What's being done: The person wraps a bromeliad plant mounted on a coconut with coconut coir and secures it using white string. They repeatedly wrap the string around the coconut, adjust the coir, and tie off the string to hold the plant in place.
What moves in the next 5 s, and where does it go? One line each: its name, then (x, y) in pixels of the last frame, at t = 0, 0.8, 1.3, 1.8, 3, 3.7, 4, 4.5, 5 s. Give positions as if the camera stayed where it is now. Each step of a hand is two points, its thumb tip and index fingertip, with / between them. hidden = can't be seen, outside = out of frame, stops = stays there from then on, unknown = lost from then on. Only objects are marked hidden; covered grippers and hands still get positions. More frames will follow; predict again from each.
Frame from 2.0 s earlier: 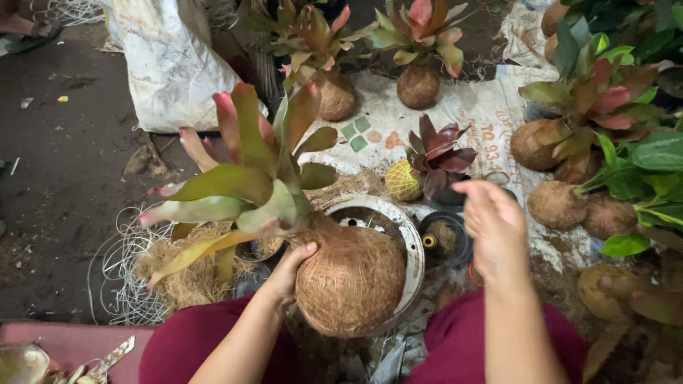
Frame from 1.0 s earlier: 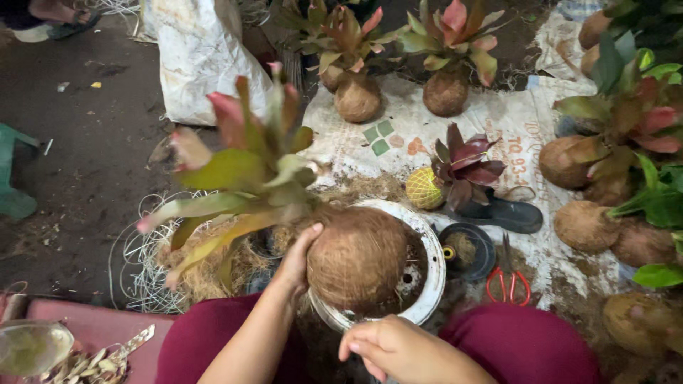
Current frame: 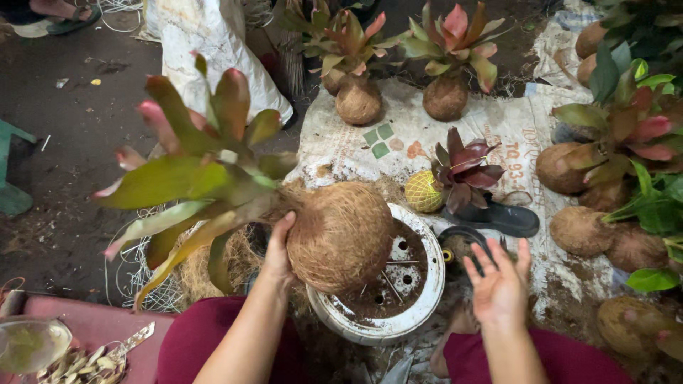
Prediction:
bromeliad with coir-wrapped ball: (309, 219) (314, 224) (312, 226) (363, 281) (367, 280) (334, 238) (360, 275) (337, 241) (347, 253)
left hand: (290, 214)/(317, 213) (292, 217)/(319, 215) (291, 218)/(319, 218) (352, 265)/(365, 261) (351, 267)/(356, 246) (313, 235)/(328, 224) (311, 268)/(322, 246) (326, 233)/(335, 228) (325, 246)/(344, 242)
right hand: (495, 251)/(521, 240) (372, 319)/(366, 313) (372, 315)/(380, 332) (402, 245)/(401, 249) (406, 243)/(405, 251) (376, 324)/(380, 341) (393, 267)/(393, 277) (367, 334)/(373, 347) (391, 281)/(385, 277)

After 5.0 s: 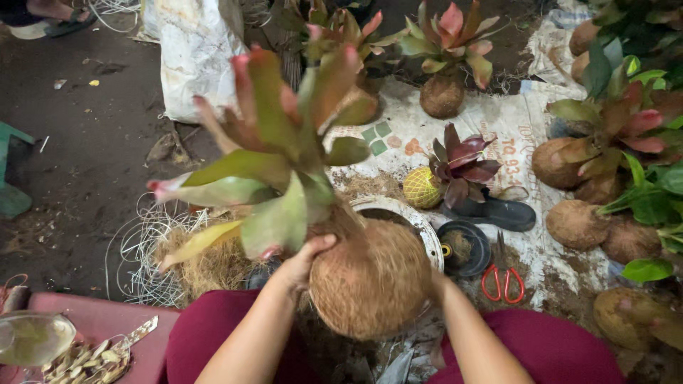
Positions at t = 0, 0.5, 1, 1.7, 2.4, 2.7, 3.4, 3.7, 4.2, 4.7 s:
bromeliad with coir-wrapped ball: (350, 245) (349, 242) (340, 232) (333, 230) (344, 243) (349, 253) (367, 225) (366, 228) (351, 210) (362, 226)
left hand: (329, 238)/(347, 235) (332, 231)/(337, 222) (316, 222)/(344, 226) (319, 225)/(327, 213) (326, 234)/(339, 227) (335, 231)/(335, 220) (368, 234)/(341, 178) (369, 223)/(362, 202) (341, 200)/(347, 201) (336, 217)/(352, 210)
right hand: (392, 275)/(386, 272) (383, 283)/(383, 289) (391, 280)/(387, 284) (380, 307)/(379, 314) (411, 242)/(397, 245) (413, 238)/(410, 243) (403, 214)/(401, 206) (402, 218)/(404, 208) (348, 304)/(348, 318) (421, 226)/(412, 228)

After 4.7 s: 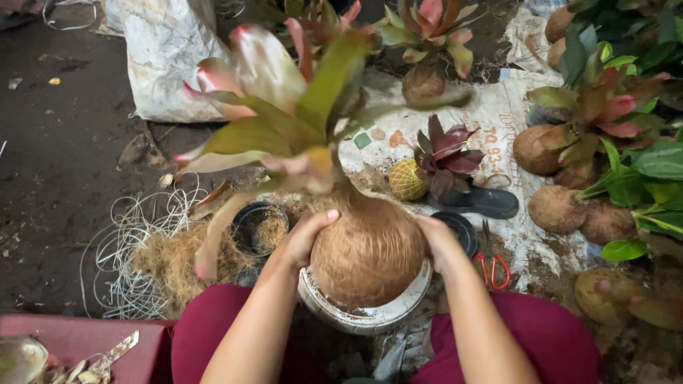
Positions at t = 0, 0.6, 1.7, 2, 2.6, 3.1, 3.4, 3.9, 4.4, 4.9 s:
bromeliad with coir-wrapped ball: (355, 222) (342, 214) (357, 223) (350, 238) (358, 214) (356, 218) (359, 234) (351, 227) (343, 210) (351, 245)
left hand: (330, 213)/(344, 206) (329, 208)/(327, 202) (357, 246)/(345, 208) (348, 236)/(332, 205) (349, 206)/(349, 201) (330, 212)/(336, 204) (342, 229)/(346, 217) (336, 216)/(339, 205) (322, 203)/(330, 202) (338, 229)/(345, 219)
right hand: (413, 219)/(404, 221) (338, 284)/(336, 285) (388, 213)/(388, 215) (393, 197)/(393, 196) (372, 293)/(370, 299) (373, 274)/(370, 253) (401, 220)/(398, 216) (349, 269)/(355, 274) (370, 272)/(365, 272) (379, 227)/(378, 219)

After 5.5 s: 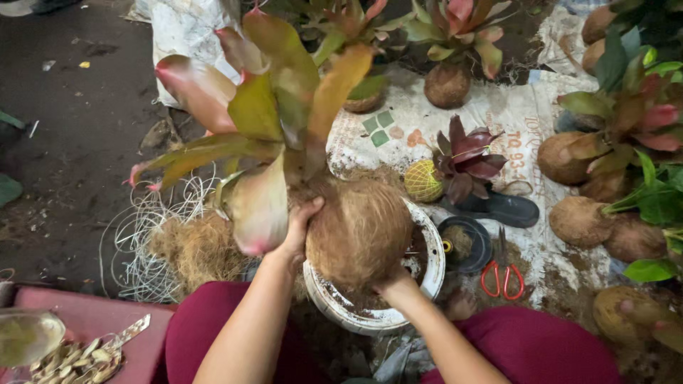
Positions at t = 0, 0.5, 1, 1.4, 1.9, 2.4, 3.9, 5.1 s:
bromeliad with coir-wrapped ball: (341, 205) (362, 233) (365, 228) (354, 234) (333, 201) (367, 241) (350, 214) (348, 213)
left hand: (318, 201)/(332, 198) (350, 220)/(352, 209) (359, 241)/(345, 214) (351, 219)/(355, 218) (315, 190)/(333, 192) (358, 232)/(358, 208) (342, 204)/(343, 192) (343, 203)/(342, 192)
right hand: (373, 276)/(371, 272) (397, 221)/(402, 223) (395, 214)/(396, 212) (385, 228)/(388, 230) (374, 296)/(372, 305) (417, 217)/(413, 220) (373, 290)/(374, 299) (369, 276)/(368, 284)

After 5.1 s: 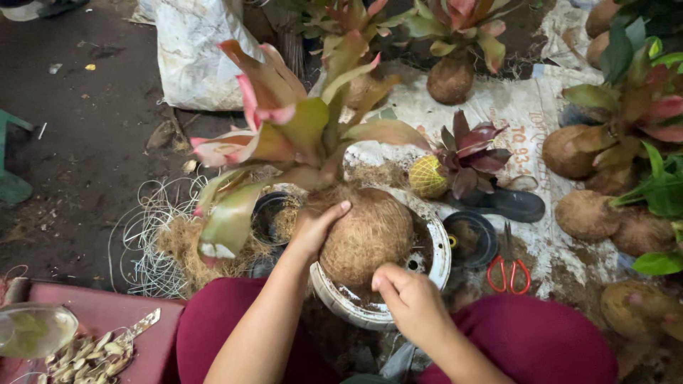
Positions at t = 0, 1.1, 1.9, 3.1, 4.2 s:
bromeliad with coir-wrapped ball: (352, 213) (359, 219) (368, 247) (356, 216) (349, 208)
left hand: (347, 204)/(346, 193) (353, 210)/(351, 197) (367, 245)/(366, 214) (337, 205)/(346, 203) (339, 201)/(331, 187)
right hand: (374, 276)/(374, 284) (392, 269)/(389, 272) (412, 214)/(415, 210) (387, 288)/(386, 271) (349, 301)/(349, 303)

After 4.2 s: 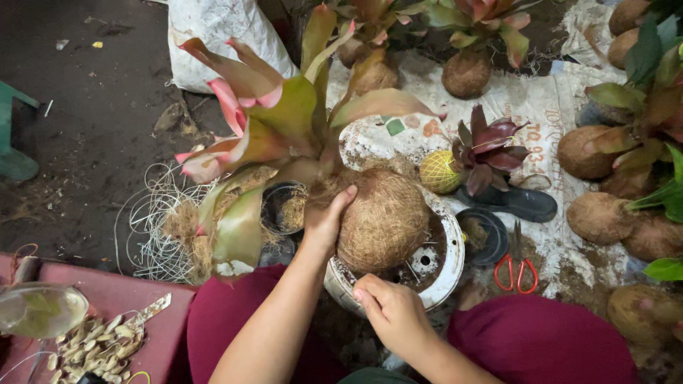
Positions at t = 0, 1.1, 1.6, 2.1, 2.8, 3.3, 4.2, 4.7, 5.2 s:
bromeliad with coir-wrapped ball: (361, 197) (379, 215) (367, 204) (378, 222) (366, 202) (379, 231) (366, 213) (375, 224) (362, 208)
left hand: (351, 191)/(342, 176) (382, 213)/(371, 196) (351, 195)/(350, 186) (381, 218)/(377, 193) (351, 201)/(349, 183) (384, 232)/(384, 204) (353, 207)/(353, 187) (380, 220)/(376, 202) (350, 202)/(349, 190)
right hand: (359, 292)/(360, 294) (389, 252)/(389, 254) (376, 272)/(375, 257) (424, 220)/(420, 220) (369, 281)/(364, 279) (432, 212)/(433, 206) (391, 276)/(387, 263) (408, 242)/(407, 245) (355, 300)/(351, 308)

